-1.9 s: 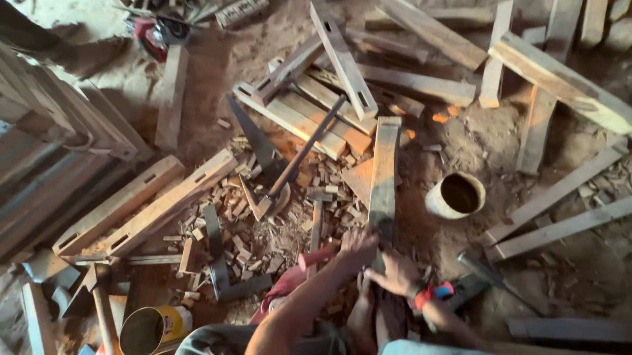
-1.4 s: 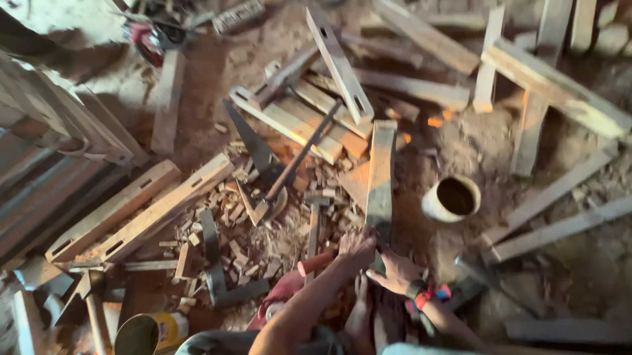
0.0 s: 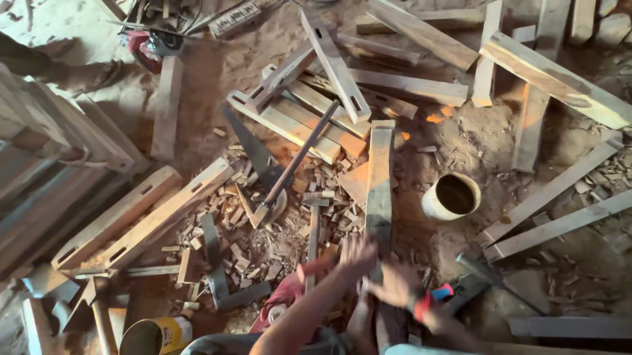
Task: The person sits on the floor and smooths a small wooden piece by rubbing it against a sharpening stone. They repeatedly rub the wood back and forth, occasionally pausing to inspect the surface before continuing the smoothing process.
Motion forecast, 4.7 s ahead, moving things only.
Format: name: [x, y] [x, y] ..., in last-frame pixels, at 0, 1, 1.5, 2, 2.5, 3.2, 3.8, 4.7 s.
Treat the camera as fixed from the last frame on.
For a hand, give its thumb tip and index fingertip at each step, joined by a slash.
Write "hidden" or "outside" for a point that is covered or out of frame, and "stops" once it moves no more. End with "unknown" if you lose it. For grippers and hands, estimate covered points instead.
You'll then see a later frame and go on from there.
chisel with reddish-orange handle: [330, 261] [329, 256] [323, 246] [322, 247] [325, 251] [323, 294] [328, 272] [326, 293]
left hand: [369, 258]/[374, 238] [370, 246]/[368, 238] [370, 248]/[375, 232] [366, 244]/[369, 234] [370, 244]/[376, 234] [367, 284]/[369, 276] [369, 259]/[371, 244] [371, 281]/[376, 264]
right hand: [370, 286]/[378, 265] [367, 282]/[379, 254] [365, 279]/[378, 246] [363, 276]/[376, 251] [365, 279]/[378, 245] [363, 315]/[377, 277] [365, 290]/[378, 265] [365, 307]/[379, 276]

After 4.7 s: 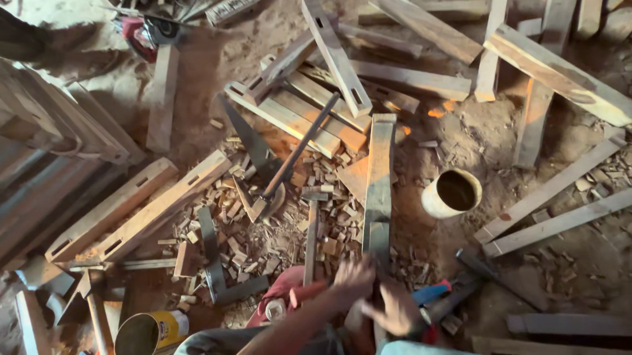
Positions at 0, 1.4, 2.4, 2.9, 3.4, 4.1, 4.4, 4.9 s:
chisel with reddish-orange handle: [324, 288] [321, 299] [382, 256] [388, 266] [392, 269] stops
left hand: [369, 276]/[374, 259] [363, 280]/[369, 259] [386, 230]/[405, 245] [386, 246]/[402, 264] [393, 252]/[409, 269] stops
right hand: [363, 302]/[377, 272] [360, 309]/[375, 266] [399, 228]/[394, 228] [402, 255]/[401, 244] [411, 259]/[408, 249] [410, 260]/[406, 249] [410, 262]/[410, 245] [408, 261]/[409, 244]

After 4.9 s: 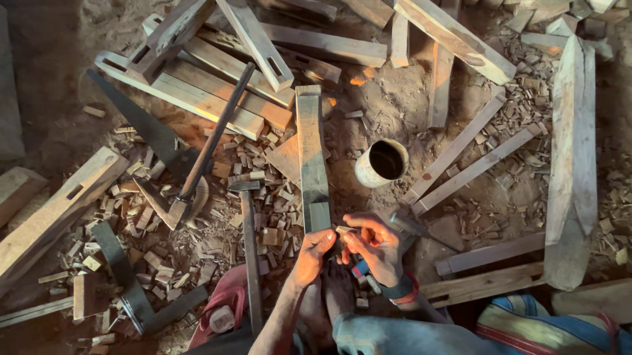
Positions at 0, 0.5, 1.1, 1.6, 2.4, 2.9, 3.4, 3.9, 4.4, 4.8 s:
chisel with reddish-orange handle: [334, 250] [333, 251] [329, 250] [332, 247] [316, 243] [307, 254] [293, 237] [266, 254] [263, 282] [266, 287]
left hand: [331, 234]/[348, 247] [331, 235]/[346, 248] [328, 241]/[338, 252] [331, 235]/[343, 247] [333, 245]/[332, 230] [339, 242]/[326, 216] [297, 233]/[297, 224] [306, 238]/[304, 223] [301, 256]/[306, 233] [300, 260]/[304, 238]
right hand: [349, 237]/[347, 220] [346, 237]/[346, 228] [342, 240]/[343, 233] [347, 234]/[352, 227] [371, 201]/[373, 191] [370, 162]/[372, 163] [349, 211]/[334, 205] [319, 261]/[315, 234] [311, 280]/[318, 243] [313, 288]/[321, 244]

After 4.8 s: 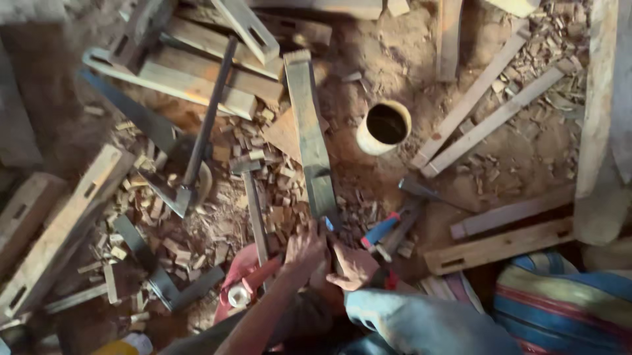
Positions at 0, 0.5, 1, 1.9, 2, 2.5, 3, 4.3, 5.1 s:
chisel with reddish-orange handle: [280, 261] [276, 258] [277, 254] [278, 262] [271, 245] [271, 242] [274, 232] [284, 256] [280, 245]
left hand: [313, 232]/[315, 211] [312, 231]/[313, 215] [313, 218]/[312, 206] [312, 235]/[313, 213] [308, 220]/[306, 206] [310, 205]/[309, 191] [311, 203]/[309, 189] [323, 226]/[324, 203] [317, 219]/[318, 201]
right hand: [324, 260]/[327, 217] [320, 262]/[322, 217] [322, 256]/[321, 213] [321, 272]/[326, 215] [316, 253]/[320, 202] [319, 244]/[323, 200] [316, 237]/[319, 197] [324, 263]/[331, 210] [324, 251]/[331, 203]

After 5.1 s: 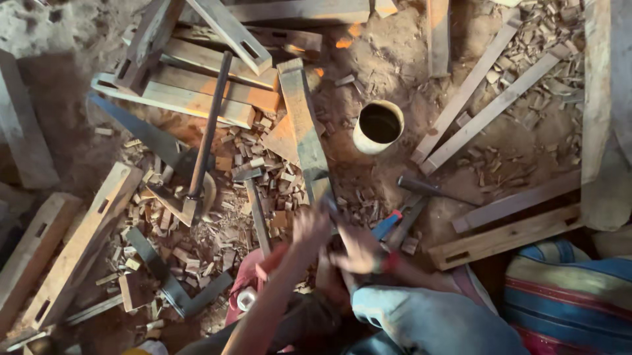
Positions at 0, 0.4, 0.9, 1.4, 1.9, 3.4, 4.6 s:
chisel with reddish-orange handle: [287, 248] [281, 233] [285, 243] [288, 255] [290, 261] [288, 261] [276, 242]
right hand: [330, 252]/[334, 204] [326, 242]/[333, 203] [328, 246]/[335, 199] [333, 254]/[336, 207] [336, 266]/[340, 216] [329, 265]/[331, 215] [320, 241]/[322, 198]

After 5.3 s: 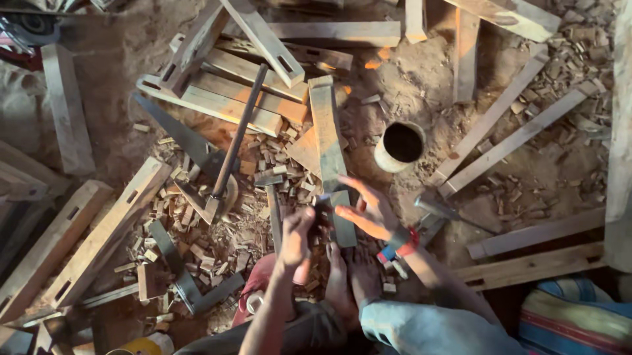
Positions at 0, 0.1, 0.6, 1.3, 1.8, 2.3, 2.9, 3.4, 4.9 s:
chisel with reddish-orange handle: [315, 232] [329, 238] [351, 242] [359, 243] [358, 243] [356, 243] [297, 243] [293, 234] [297, 231]
left hand: [313, 209]/[330, 210] [320, 221]/[340, 218] [346, 221]/[365, 224] [353, 227]/[370, 238] [354, 228]/[371, 241] [352, 224]/[370, 234] [334, 221]/[336, 205] [329, 221]/[328, 212] [334, 217]/[331, 207]
right hand: [339, 214]/[342, 183] [344, 215]/[336, 197] [352, 211]/[357, 216] [368, 228]/[367, 218] [373, 229]/[371, 218] [382, 227]/[380, 212] [339, 247]/[341, 217] [340, 249]/[346, 221] [340, 248]/[345, 220]

